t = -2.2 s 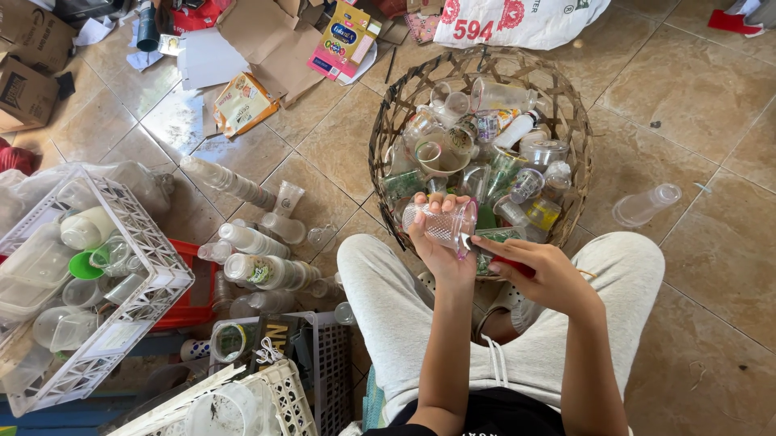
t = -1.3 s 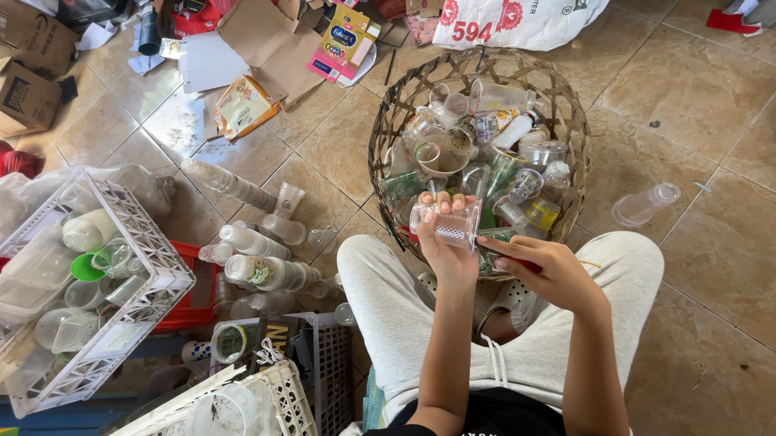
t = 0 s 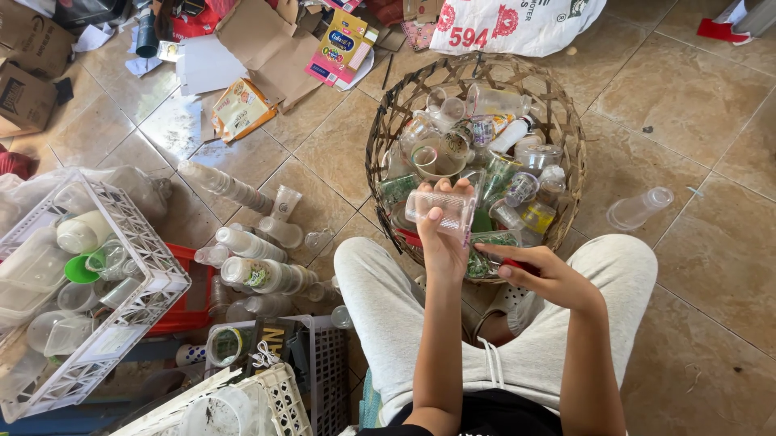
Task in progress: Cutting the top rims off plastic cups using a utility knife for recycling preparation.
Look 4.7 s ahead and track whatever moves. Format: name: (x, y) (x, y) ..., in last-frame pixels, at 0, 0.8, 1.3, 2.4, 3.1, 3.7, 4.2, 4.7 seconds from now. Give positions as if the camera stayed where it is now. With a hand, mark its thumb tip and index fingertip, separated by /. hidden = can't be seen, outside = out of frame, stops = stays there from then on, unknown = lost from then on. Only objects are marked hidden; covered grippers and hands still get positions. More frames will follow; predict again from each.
clear textured plastic cup with pink rim: (441, 211) (440, 218) (449, 217) (464, 217) (465, 218) (449, 219) (439, 218) (441, 216)
red utility knife: (509, 262) (517, 262) (517, 251) (525, 237) (526, 235) (527, 243) (531, 241) (540, 235)
left hand: (434, 209)/(427, 187) (427, 207)/(421, 190) (442, 210)/(433, 192) (450, 201)/(454, 191) (446, 197)/(451, 192) (423, 199)/(433, 196) (410, 198)/(418, 197) (412, 197)/(421, 194)
right hand: (507, 268)/(483, 246) (512, 269)/(491, 246) (505, 257)/(489, 237) (509, 242)/(498, 226) (508, 240)/(499, 226) (506, 244)/(497, 228) (514, 253)/(517, 231) (519, 242)/(535, 231)

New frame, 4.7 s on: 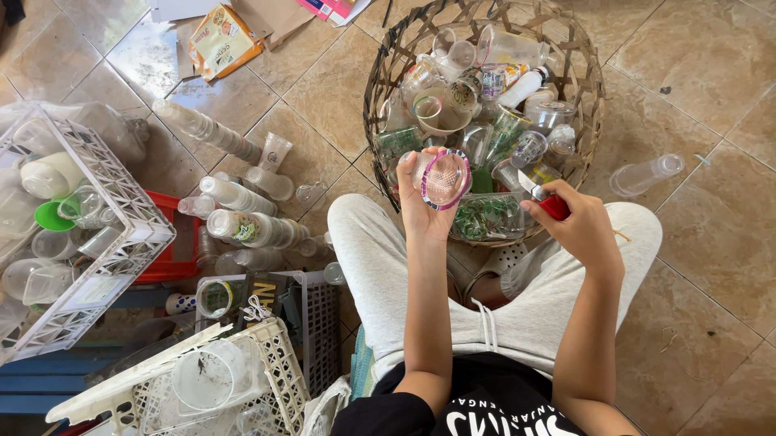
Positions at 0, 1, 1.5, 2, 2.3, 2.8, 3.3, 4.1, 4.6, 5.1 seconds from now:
clear textured plastic cup with pink rim: (443, 177) (473, 181) (476, 180) (466, 174) (459, 174) (469, 192) (461, 233) (451, 243) (464, 231) (469, 232)
red utility knife: (547, 201) (542, 223) (536, 221) (558, 208) (529, 220) (551, 208) (526, 242) (519, 244) (529, 236) (533, 244)
left hand: (412, 155)/(421, 151) (446, 169)/(470, 143) (451, 168)/(472, 142) (442, 166)/(464, 140) (438, 167)/(444, 138) (505, 193)/(447, 162) (491, 216)/(420, 225) (472, 232)/(409, 237) (484, 217)/(427, 213) (492, 216)/(437, 214)
right hand: (523, 207)/(541, 196) (530, 228)/(525, 191) (533, 223)/(515, 195) (551, 205)/(540, 176) (508, 226)/(521, 223) (550, 197)/(543, 165) (514, 261)/(502, 245) (505, 260)/(494, 251) (515, 248)/(503, 238) (524, 255)/(557, 188)

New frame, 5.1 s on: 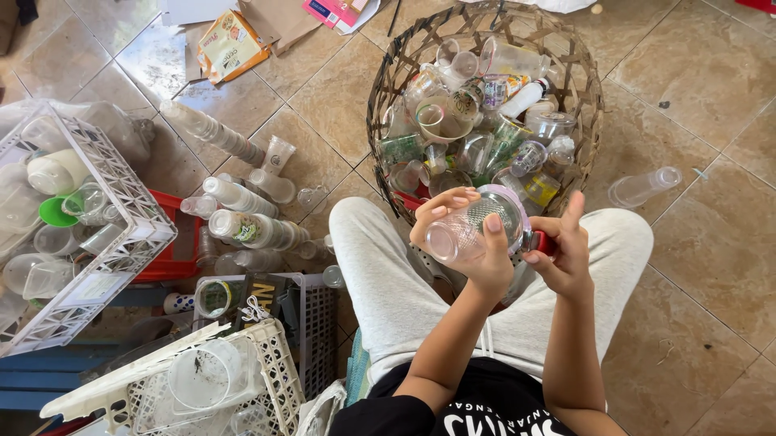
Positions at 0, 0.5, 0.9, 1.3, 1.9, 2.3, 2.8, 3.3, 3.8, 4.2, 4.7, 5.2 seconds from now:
clear textured plastic cup with pink rim: (475, 226) (477, 220) (473, 218) (482, 225) (497, 216) (486, 211) (489, 207) (490, 201) (490, 209) (492, 212) (496, 215) (498, 202)
red utility knife: (538, 242) (535, 238) (531, 238) (536, 232) (546, 228) (540, 233) (540, 226) (536, 231) (540, 226) stops
left hand: (499, 211)/(444, 208) (491, 207)/(440, 201) (489, 203)/(437, 201) (506, 206)/(452, 212) (522, 199)/(475, 195) (508, 192)/(460, 188) (504, 187)/(464, 180) (503, 182)/(468, 173) (510, 190)/(464, 179) (517, 194)/(469, 181) (524, 200)/(476, 184) (516, 199)/(473, 171)
right hand: (529, 253)/(564, 186) (522, 249)/(512, 238) (517, 254)/(514, 240) (524, 243)/(522, 238) (546, 229)/(531, 227) (526, 247)/(516, 226) (532, 237)/(520, 231) (526, 234)/(518, 231) (534, 228)/(519, 225) (536, 232)/(523, 230) (538, 235)/(525, 232) (535, 230)/(522, 223)

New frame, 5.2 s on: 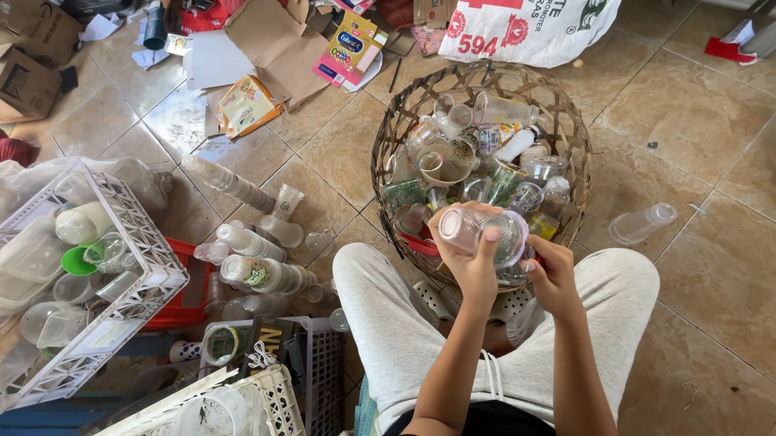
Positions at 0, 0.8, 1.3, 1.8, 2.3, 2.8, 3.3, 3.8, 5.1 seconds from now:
clear textured plastic cup with pink rim: (484, 233) (470, 235) (470, 237) (475, 242) (474, 247) (475, 250) (474, 253) (476, 249) (467, 248)
left hand: (499, 229)/(460, 206) (466, 231)/(445, 208) (470, 231)/(445, 208) (496, 222)/(449, 217) (494, 226)/(451, 222) (493, 227)/(453, 224) (493, 233)/(455, 229) (493, 232)/(455, 224) (484, 229)/(451, 223)
right hand: (523, 260)/(512, 255) (512, 262)/(504, 260) (515, 268)/(510, 266) (521, 272)/(502, 250) (523, 277)/(506, 261) (522, 275)/(505, 260) (522, 273)/(509, 264) (522, 270)/(502, 259) (507, 262)/(497, 260)

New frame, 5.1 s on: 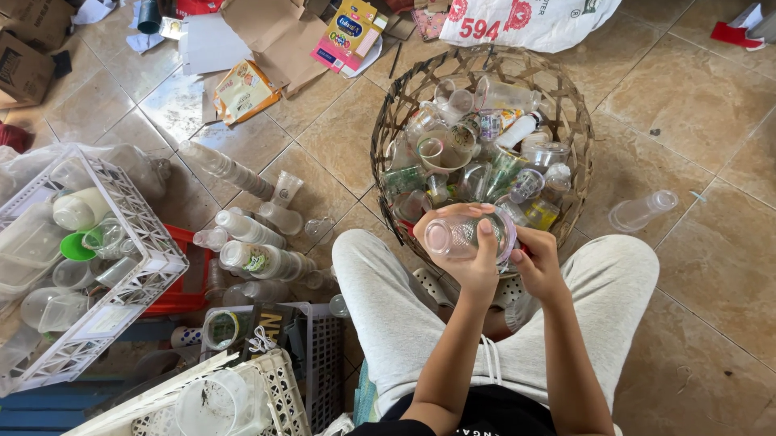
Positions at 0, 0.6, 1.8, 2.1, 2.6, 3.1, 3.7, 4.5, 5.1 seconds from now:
clear textured plastic cup with pink rim: (470, 236) (472, 246) (470, 227) (472, 227) (471, 227) (475, 230) (481, 241) (492, 248) (496, 252)
red utility knife: (519, 248) (524, 253) (542, 251) (532, 250) (525, 250) (528, 250) (526, 249) (533, 249) (528, 238)
left hand: (488, 217)/(454, 211) (497, 221)/(452, 232) (487, 235)/(449, 207) (493, 227)/(448, 207) (490, 221)/(447, 204) (501, 223)/(453, 206) (517, 235)/(467, 219) (529, 244)/(490, 226) (532, 253)/(495, 228)
right hand: (510, 252)/(500, 250) (515, 255)/(512, 260) (515, 234)/(509, 238) (523, 267)/(505, 238) (522, 257)/(502, 249) (526, 256)/(505, 242) (534, 253)/(512, 249) (548, 249)/(527, 267) (554, 258)/(528, 273)

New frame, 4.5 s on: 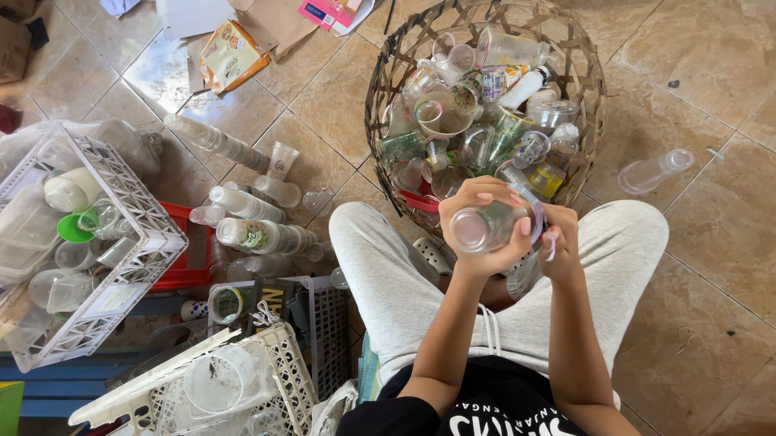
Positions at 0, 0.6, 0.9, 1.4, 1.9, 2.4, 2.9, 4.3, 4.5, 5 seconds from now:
clear textured plastic cup with pink rim: (495, 225) (499, 230) (496, 234) (497, 237) (495, 229) (480, 212) (475, 215) (468, 215) (464, 214) (477, 226)
red utility knife: (538, 220) (534, 208) (533, 204) (531, 202) (549, 235) (531, 240) (527, 235) (522, 234) (519, 232) (534, 240)
left hand: (536, 220)/(493, 202) (538, 230)/(499, 205) (534, 235)/(495, 210) (534, 240)/(501, 216) (537, 263)/(466, 194) (510, 207)/(456, 177) (501, 205)/(450, 182) (494, 204)/(446, 186) (489, 204)/(439, 186) (512, 217)/(458, 194)
right hand: (555, 222)/(531, 239) (561, 230)/(532, 244) (551, 225)/(531, 234) (568, 231)/(542, 228) (547, 224)/(522, 239) (524, 262)/(511, 226) (532, 250)/(509, 232) (531, 245)/(503, 237) (529, 245)/(498, 233) (549, 251)/(519, 249)

